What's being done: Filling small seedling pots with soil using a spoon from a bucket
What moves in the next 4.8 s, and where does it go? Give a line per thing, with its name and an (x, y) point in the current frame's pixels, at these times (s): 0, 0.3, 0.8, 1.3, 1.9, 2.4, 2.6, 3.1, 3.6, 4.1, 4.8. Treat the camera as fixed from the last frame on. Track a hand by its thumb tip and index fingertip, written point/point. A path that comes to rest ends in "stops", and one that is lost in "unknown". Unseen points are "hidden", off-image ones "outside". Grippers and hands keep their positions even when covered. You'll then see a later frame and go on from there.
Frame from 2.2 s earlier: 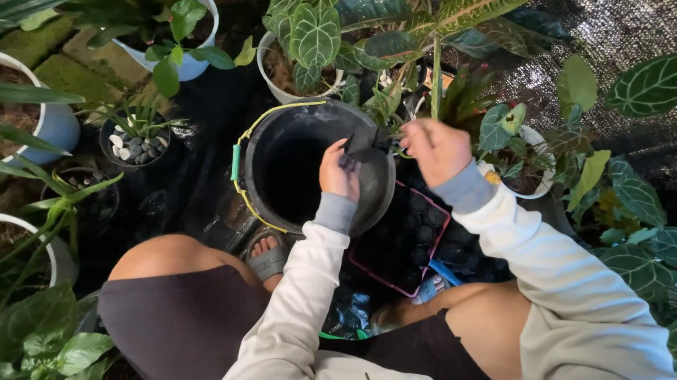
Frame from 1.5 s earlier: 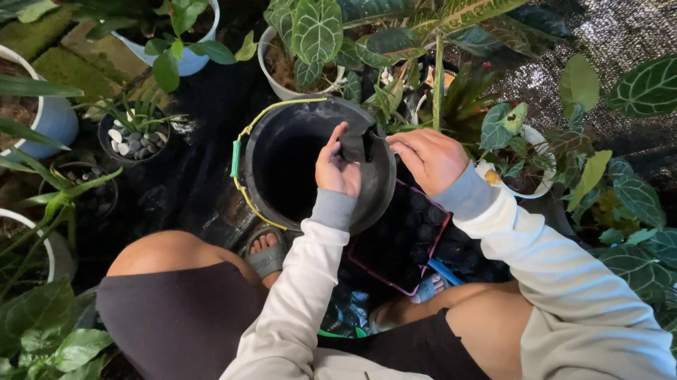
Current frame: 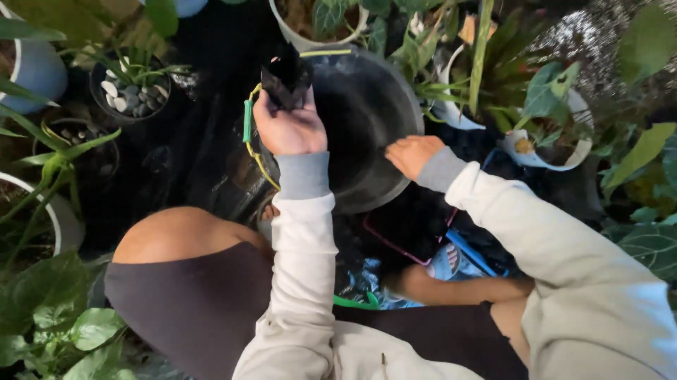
small black plastic seedling bag: (287, 79) (303, 88) (294, 84) (300, 94) (349, 117) (357, 118) (357, 117) (300, 104) (302, 95) (301, 98) (354, 118)
metal spoon with gold handle: hidden hidden hidden (390, 135) (437, 95) (409, 108) (414, 96) (394, 114) (381, 124) (373, 131) (443, 92)
left hand: (254, 83)/(266, 80) (279, 99)/(284, 73) (274, 96)/(276, 68) (278, 96)/(279, 82) (331, 115)/(337, 98) (339, 115)/(349, 109) (337, 112)/(347, 111) (283, 106)/(288, 101) (281, 105)/(288, 99) (282, 104)/(290, 102) (334, 115)/(340, 101)
right hand: (386, 152)/(393, 153) (348, 127)/(350, 121) (336, 158)/(336, 169) (411, 119)/(403, 125) (475, 69)/(458, 80) (413, 133)/(414, 116) (425, 128)/(421, 109) (371, 100)/(373, 96) (334, 166)/(335, 168) (392, 115)/(390, 119) (490, 65)/(472, 76)

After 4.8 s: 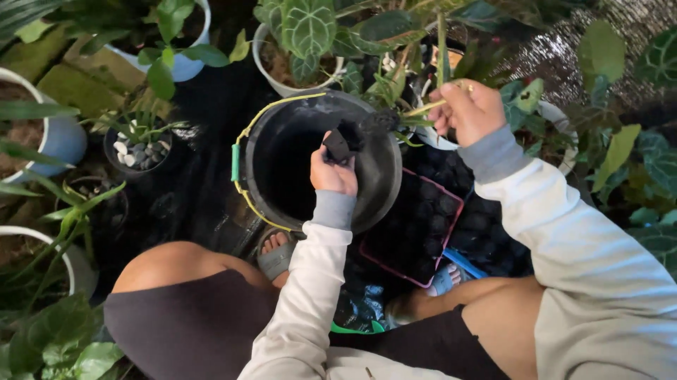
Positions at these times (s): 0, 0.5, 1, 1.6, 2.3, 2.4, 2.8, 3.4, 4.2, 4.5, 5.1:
small black plastic seedling bag: (342, 144) (354, 144) (349, 140) (352, 139) (350, 141) (349, 140) (303, 128) (283, 120) (314, 128) (326, 132) (347, 139)
metal spoon with gold handle: (413, 112) (373, 136) (381, 133) (384, 123) (376, 135) (371, 139) hidden hidden (405, 124) (420, 116) (407, 119)
left hand: (322, 144)/(328, 131) (334, 142)/(342, 133) (329, 140)/(339, 137) (330, 135)/(338, 140) (328, 139)/(336, 131) (326, 140)/(336, 133) (296, 146)/(281, 121) (274, 136)/(270, 120) (298, 136)/(302, 123) (309, 136)/(315, 130) (326, 141)/(331, 132)
right hand: (448, 84)/(436, 95) (383, 156)/(380, 145) (395, 142)/(396, 136) (400, 144)/(399, 135) (388, 157)/(386, 147) (380, 158)/(380, 148) (367, 138)/(370, 134) (339, 183)/(339, 186) (437, 104)/(425, 108) (464, 94)/(447, 100) (444, 100)/(430, 106)

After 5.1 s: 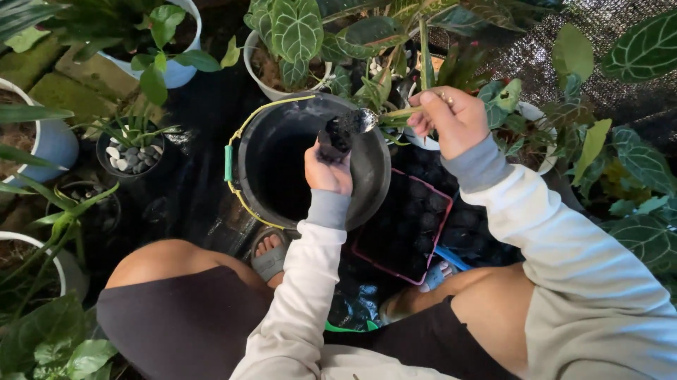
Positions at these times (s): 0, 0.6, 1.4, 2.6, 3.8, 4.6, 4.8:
small black plastic seedling bag: (335, 138) (331, 139) (285, 135) (277, 137) (344, 136) (318, 133) (321, 133)
metal spoon with gold handle: (391, 114) (358, 126) (345, 131) (347, 166) (368, 124) (367, 120) (357, 132)
left hand: (315, 141)/(320, 132) (312, 141)/(317, 129) (265, 138)/(272, 132) (258, 141)/(265, 137) (324, 143)/(325, 131) (300, 140)/(304, 133) (305, 140)/(311, 137)
right hand: (427, 95)/(413, 101) (375, 150)/(369, 139) (356, 132)/(358, 127) (357, 152)/(356, 157) (376, 140)/(371, 130) (390, 143)/(383, 133) (376, 153)/(372, 147)

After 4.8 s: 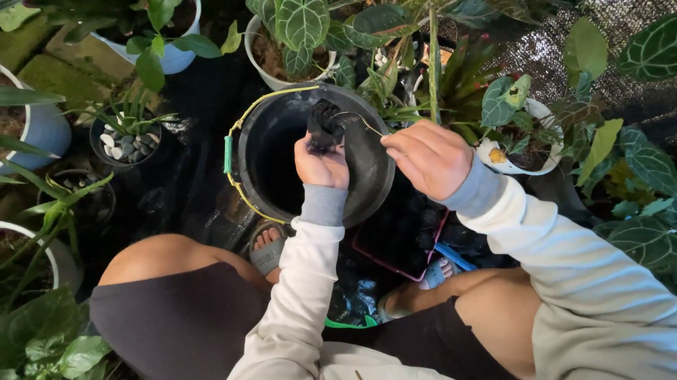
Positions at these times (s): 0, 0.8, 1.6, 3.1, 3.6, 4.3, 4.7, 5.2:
small black plastic seedling bag: (325, 126) (307, 127) (369, 128) (359, 144) (403, 110) (362, 134) (382, 148) (418, 113)
left hand: (307, 133)/(314, 130) (294, 136)/(290, 110) (340, 123)/(364, 120) (337, 125)/(353, 125) (326, 127)/(353, 125) (342, 124)/(361, 123) (348, 116)/(374, 129) (331, 121)/(372, 136)
right hand: (388, 148)/(383, 142) (401, 121)/(396, 120) (358, 156)/(390, 79) (369, 178)/(378, 106) (384, 140)/(407, 87) (380, 169)/(386, 106) (368, 184)/(371, 118) (384, 148)/(410, 85)

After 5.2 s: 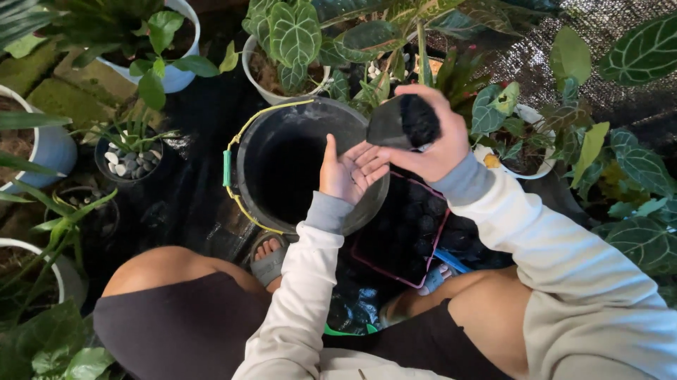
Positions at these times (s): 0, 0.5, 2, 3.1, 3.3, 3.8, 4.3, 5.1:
small black plastic seedling bag: (403, 122) (360, 152) (372, 142) (370, 152) (373, 158) (424, 104) (362, 158) (391, 141)
left hand: (326, 133)/(367, 145) (341, 145)/(353, 136) (348, 137)/(374, 139) (351, 137)/(371, 142) (355, 135)/(375, 147) (327, 139)/(368, 139) (342, 153)/(360, 140) (343, 138)/(378, 151)
right hand: (373, 157)/(394, 96) (371, 183)/(379, 120) (373, 177)/(395, 96) (376, 185)/(390, 104) (377, 184)/(389, 105) (406, 140)/(488, 47) (385, 188)/(391, 124) (381, 168)/(407, 93)

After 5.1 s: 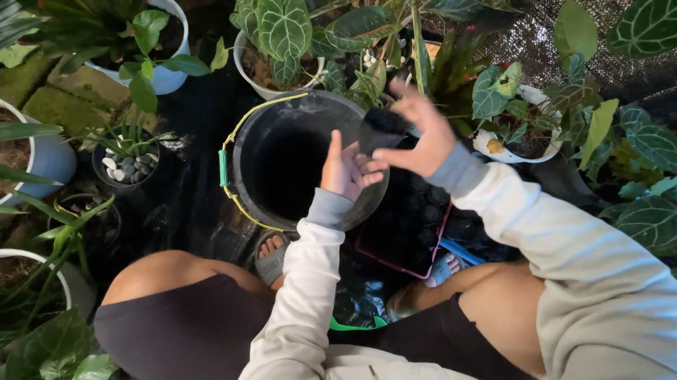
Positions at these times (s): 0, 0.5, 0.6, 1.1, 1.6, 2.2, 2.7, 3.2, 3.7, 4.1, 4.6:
small black plastic seedling bag: (382, 130) (354, 149) (355, 146) (366, 146) (400, 114) (356, 137) (372, 147) (361, 150) (350, 143) (370, 143) (358, 164)
left hand: (334, 129)/(372, 140) (324, 132)/(354, 128) (329, 140)/(351, 128) (345, 126)/(365, 134) (318, 133)/(365, 134) (332, 131)/(355, 135) (331, 131)/(369, 140) (313, 130)/(357, 124) (322, 128)/(348, 128) (328, 130)/(366, 139) (324, 134)/(361, 132)
right hand: (373, 158)/(396, 78) (379, 182)/(376, 108) (385, 170)/(378, 108) (378, 176)/(382, 98) (385, 151)/(452, 52) (377, 169)/(394, 90) (366, 171)/(381, 94) (359, 182)/(373, 98) (371, 174)/(392, 87) (362, 170)/(386, 85) (370, 197)/(375, 111)

